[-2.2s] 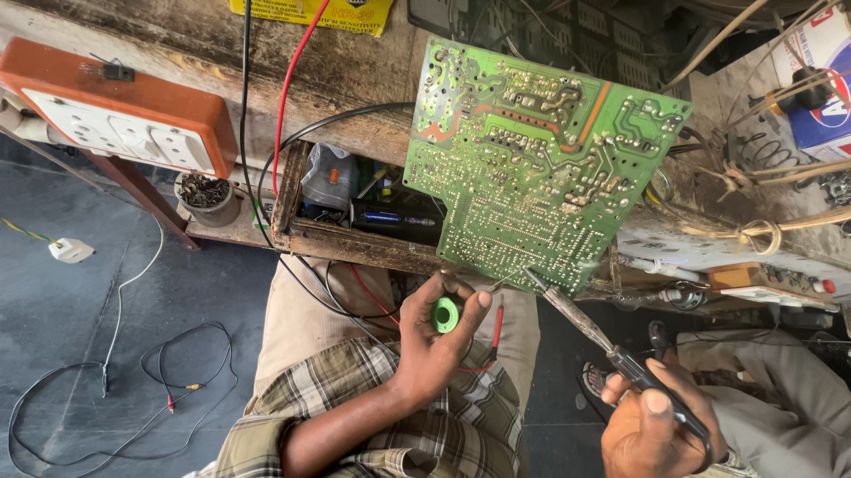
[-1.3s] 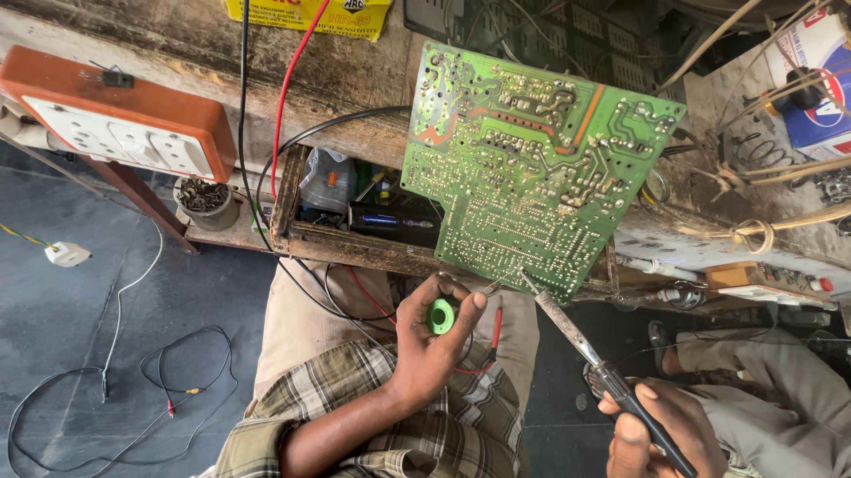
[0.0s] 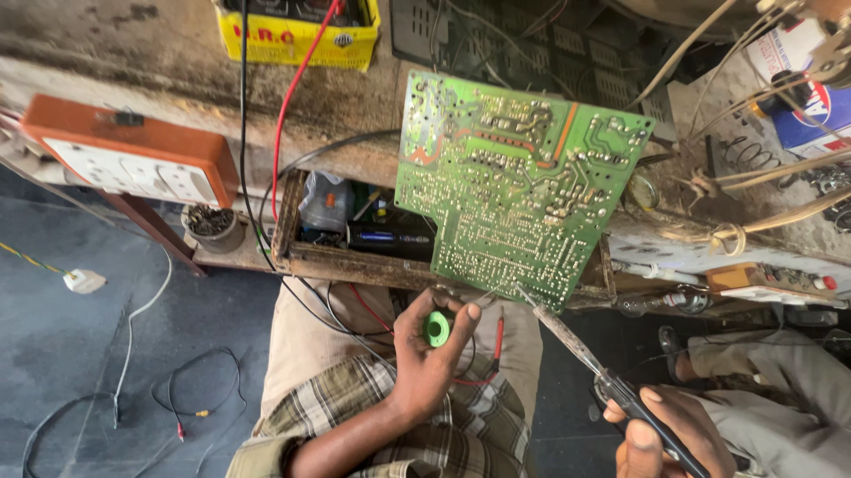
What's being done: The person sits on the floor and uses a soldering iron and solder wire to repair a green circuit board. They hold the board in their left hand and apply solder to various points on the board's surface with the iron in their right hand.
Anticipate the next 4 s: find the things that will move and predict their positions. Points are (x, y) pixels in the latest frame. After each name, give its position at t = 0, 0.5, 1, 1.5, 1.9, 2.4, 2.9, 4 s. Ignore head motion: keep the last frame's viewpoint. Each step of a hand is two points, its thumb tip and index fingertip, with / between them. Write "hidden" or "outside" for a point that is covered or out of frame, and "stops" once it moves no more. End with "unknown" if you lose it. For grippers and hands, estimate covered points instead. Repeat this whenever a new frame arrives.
black-handled soldering iron: (606, 380) (641, 342) (648, 320) (650, 314) (647, 306) (642, 290) (637, 272) (637, 270)
green spool of solder wire: (436, 328) (416, 277) (412, 256) (412, 256) (405, 252) (405, 246) (435, 229) (447, 225)
left hand: (473, 309)/(462, 324) (468, 249)/(448, 256) (465, 218)/(447, 226) (462, 224)/(449, 228) (460, 217)/(446, 220) (457, 204)/(439, 214) (487, 187)/(469, 186) (500, 181)/(485, 176)
right hand: (647, 425)/(654, 398) (705, 356)/(677, 360) (709, 350)/(658, 371) (713, 382)/(696, 345) (706, 374)/(697, 335) (689, 366)/(696, 327) (673, 340)/(690, 306) (669, 332)/(683, 303)

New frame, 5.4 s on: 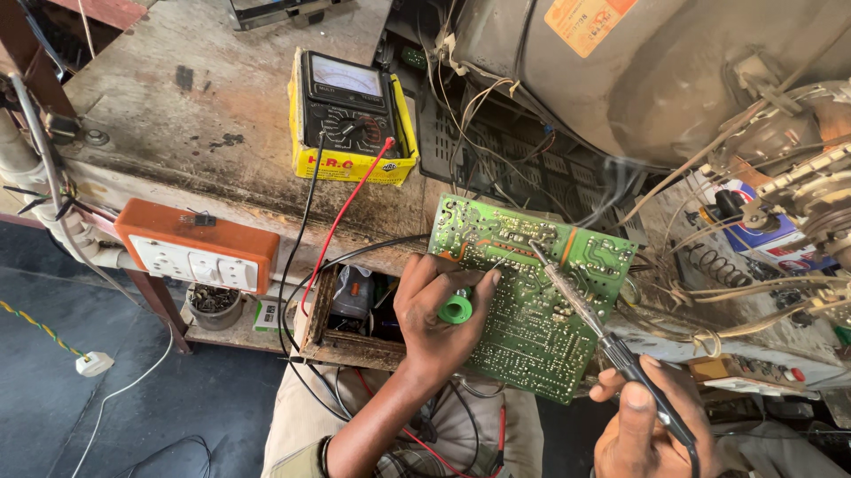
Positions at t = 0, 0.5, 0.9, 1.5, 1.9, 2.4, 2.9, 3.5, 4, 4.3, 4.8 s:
green spool of solder wire: (455, 309) (457, 306) (467, 300) (471, 297) (472, 297) (473, 294) (478, 293) (443, 318) (433, 318) stops
left hand: (492, 276)/(480, 277) (496, 274)/(483, 273) (504, 269)/(493, 266) (507, 269)/(494, 270) (509, 268)/(496, 270) (510, 266)/(498, 266) (512, 262)/(500, 263) (480, 284)/(468, 282) (471, 284)/(459, 285) stops
right hand: (640, 392)/(647, 364) (657, 380)/(649, 359) (652, 377)/(645, 357) (648, 383)/(649, 363) (665, 374)/(648, 358) (642, 379)/(652, 352) (653, 373)/(644, 357) (652, 374)/(648, 357) (652, 374)/(650, 357) (653, 375)/(654, 359) (658, 371)/(659, 351)

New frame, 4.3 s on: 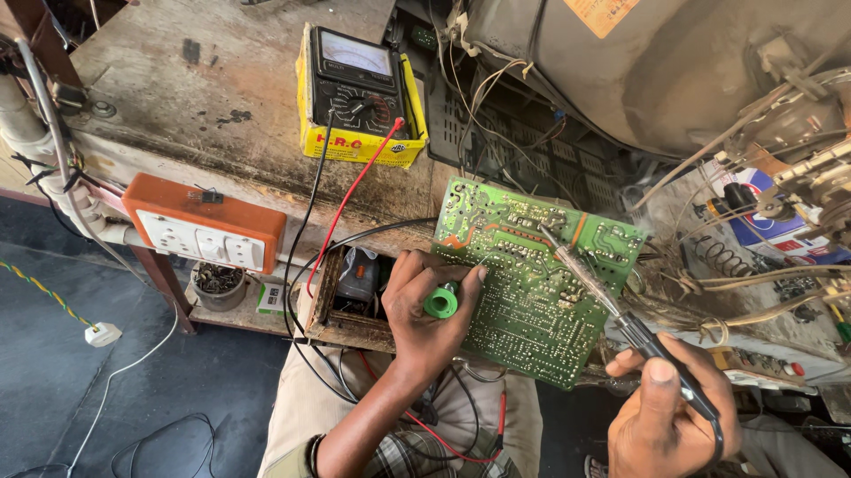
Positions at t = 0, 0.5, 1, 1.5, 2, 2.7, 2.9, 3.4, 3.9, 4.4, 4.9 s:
black-handled soldering iron: (626, 321) (627, 321) (623, 320) (619, 325) (618, 325) (616, 327) (625, 324) (624, 321) (624, 323) (629, 337) (631, 357)
right hand: (665, 365)/(666, 350) (670, 361)/(671, 342) (657, 363)/(659, 342) (655, 369)/(659, 349) (655, 368)/(657, 348) (655, 370)/(657, 346) (660, 370)/(661, 350) (663, 364)/(664, 343) (662, 367)/(662, 347) (669, 379)/(664, 355) (681, 403)/(667, 384)

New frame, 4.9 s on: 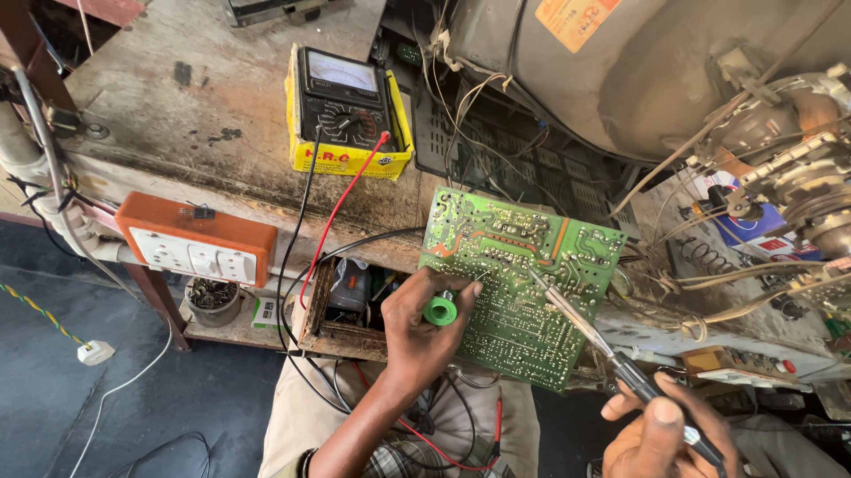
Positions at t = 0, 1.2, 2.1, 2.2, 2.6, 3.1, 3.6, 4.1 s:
black-handled soldering iron: (620, 360) (590, 353) (575, 356) (576, 355) (578, 356) (573, 361) (582, 354) (583, 353)
green spool of solder wire: (440, 311) (454, 307) (457, 305) (458, 304) (459, 304) (461, 304) (463, 303) (456, 308)
left hand: (477, 286)/(462, 283) (488, 281)/(478, 275) (489, 277)/(481, 274) (490, 277)/(481, 274) (492, 275)/(483, 272) (493, 276)/(484, 273) (494, 274)/(485, 272) (488, 279)/(478, 275)
right hand: (668, 404)/(654, 385) (630, 408)/(631, 374) (599, 406)/(618, 382) (600, 406)/(618, 381) (605, 406)/(621, 380) (593, 408)/(613, 385) (611, 404)/(624, 374) (613, 405)/(623, 377)

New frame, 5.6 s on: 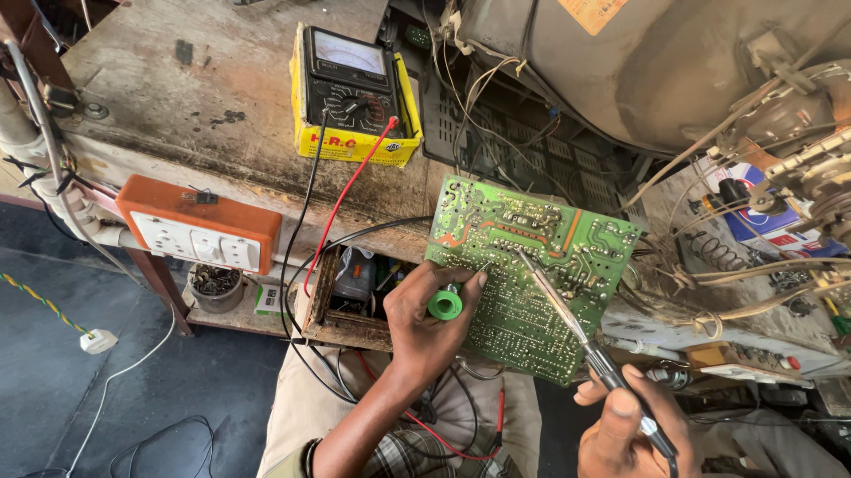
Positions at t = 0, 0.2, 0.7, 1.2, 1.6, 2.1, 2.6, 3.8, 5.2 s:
green spool of solder wire: (444, 305) (445, 304) (446, 305) (446, 305) (446, 305) (446, 305) (446, 306) (445, 306) (483, 290)
left hand: (479, 276)/(469, 273) (481, 276)/(469, 273) (482, 278)/(470, 273) (482, 278)/(470, 274) (482, 278)/(471, 276) (481, 278)/(470, 275) (481, 280)/(471, 276) (482, 279)/(471, 275) (510, 269)/(505, 261)
right hand: (623, 399)/(633, 370) (623, 396)/(627, 369) (621, 396)/(627, 370) (622, 401)/(634, 371) (628, 401)/(634, 373) (628, 400)/(628, 373) (611, 402)/(625, 376) (630, 416)/(638, 385) (634, 401)/(644, 369)

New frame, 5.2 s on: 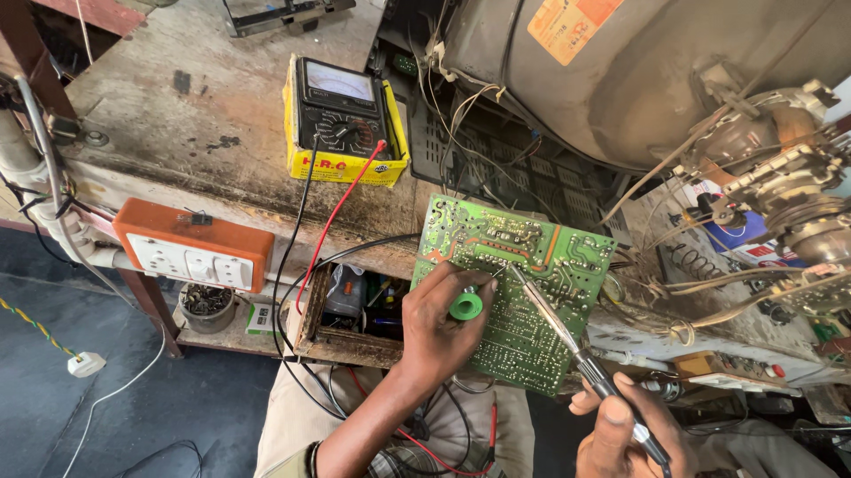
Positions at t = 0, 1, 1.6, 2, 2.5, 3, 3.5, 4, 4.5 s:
black-handled soldering iron: (582, 358) (575, 360) (576, 363) (575, 363) (574, 364) (573, 362) (561, 366) (560, 365) (597, 375)
green spool of solder wire: (465, 305) (466, 304) (469, 301) (452, 313) (429, 316) stops
left hand: (491, 285)/(486, 278) (491, 282)/(487, 274) (493, 280)/(489, 272) (477, 288)/(472, 279) (457, 292)/(450, 285) stops
right hand: (614, 412)/(622, 380) (604, 408)/(614, 381) (610, 407)/(618, 383) (607, 410)/(613, 383) (603, 411)/(608, 384) (603, 412)/(609, 384) (580, 407)/(595, 388) (577, 404)/(591, 388) (621, 430)/(638, 402)

